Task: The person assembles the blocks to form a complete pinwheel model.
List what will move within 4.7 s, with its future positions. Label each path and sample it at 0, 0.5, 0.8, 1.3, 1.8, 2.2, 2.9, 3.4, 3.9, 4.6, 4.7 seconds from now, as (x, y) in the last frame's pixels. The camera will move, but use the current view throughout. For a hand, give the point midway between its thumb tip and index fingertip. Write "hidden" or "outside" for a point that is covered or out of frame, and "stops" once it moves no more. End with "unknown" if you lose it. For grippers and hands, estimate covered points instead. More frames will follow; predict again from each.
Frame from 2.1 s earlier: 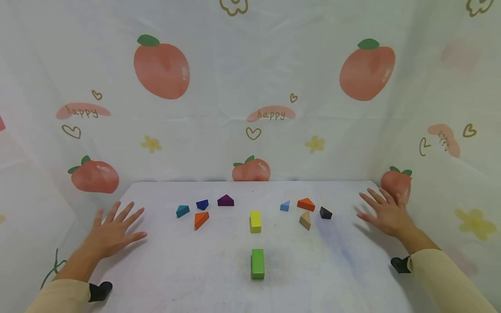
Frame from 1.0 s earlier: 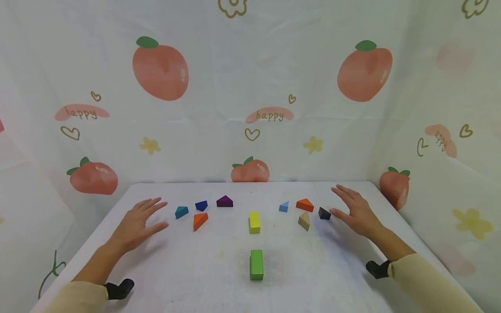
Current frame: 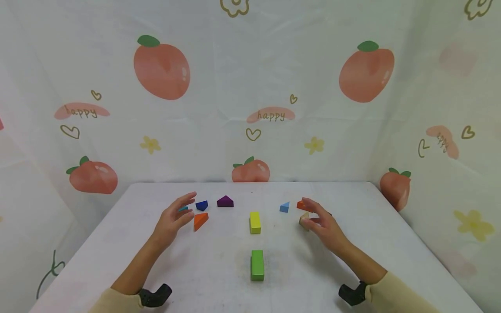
green rectangular block: (258, 265) (258, 265) (258, 265) (258, 265) (258, 265) (258, 265) (257, 265) (259, 265) (265, 249) (264, 239) (263, 239)
left hand: (192, 204) (209, 203) (220, 204) (237, 209) (250, 217) (252, 221) stops
right hand: (301, 210) (283, 219) (275, 226) (266, 240) (259, 255) (257, 262) (255, 265) (257, 265) (262, 250) (262, 239) (261, 239)

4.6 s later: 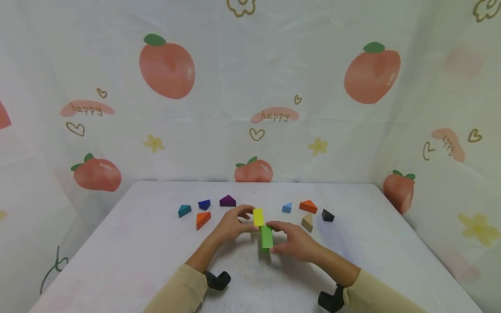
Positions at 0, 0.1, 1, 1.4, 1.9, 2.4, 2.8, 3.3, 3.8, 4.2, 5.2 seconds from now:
green rectangular block: (267, 239) (266, 239) (263, 248) stops
left hand: (255, 220) (255, 221) (255, 228) (254, 227) (254, 226) (257, 228) (262, 240) (262, 241) unknown
right hand: (264, 239) (264, 239) (261, 248) (260, 247) (260, 247) (261, 247) (264, 247) (265, 247) (273, 235) (281, 220) (283, 207)

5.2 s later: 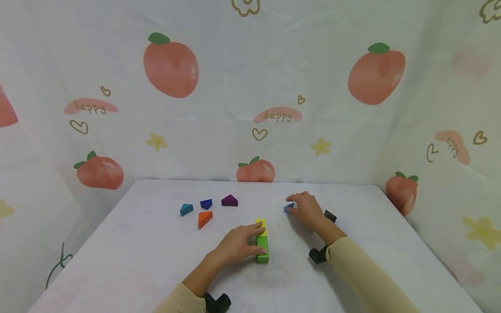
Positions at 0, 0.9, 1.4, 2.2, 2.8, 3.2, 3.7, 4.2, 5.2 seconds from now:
light blue triangular block: (289, 208) (289, 209) (289, 208) (276, 204) (266, 212) (262, 214) stops
right hand: (285, 207) (287, 207) (288, 208) (273, 207) (262, 214) (259, 216) stops

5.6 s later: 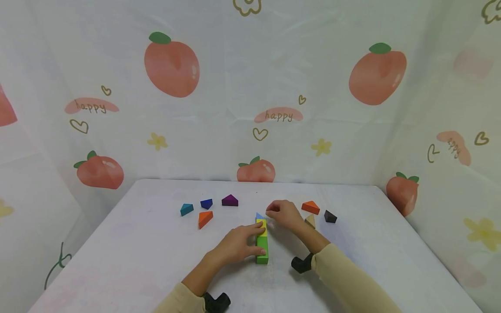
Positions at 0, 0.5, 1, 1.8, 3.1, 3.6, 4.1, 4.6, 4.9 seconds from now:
tan wooden triangular block: (311, 221) (311, 221) (311, 221) (310, 222) (297, 208) (287, 202) (278, 203) (272, 207) (270, 209)
right hand: (264, 215) (287, 208) (305, 213) (305, 221) (291, 207) (281, 202) (272, 204) (266, 209) (264, 210)

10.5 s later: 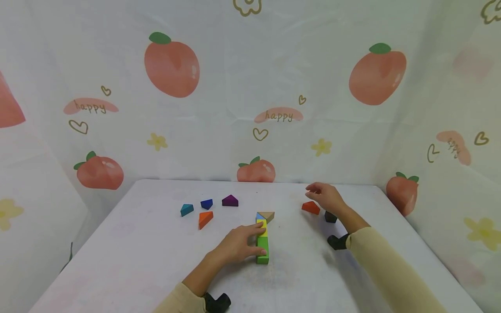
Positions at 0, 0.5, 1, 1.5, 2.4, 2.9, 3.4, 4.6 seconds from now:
black triangular block: (330, 217) (330, 217) (330, 217) (329, 214) (329, 209) (320, 200) (308, 194) (282, 197)
right hand: (306, 193) (309, 201) (312, 207) (318, 213) (323, 214) (315, 205) (304, 200) (278, 201)

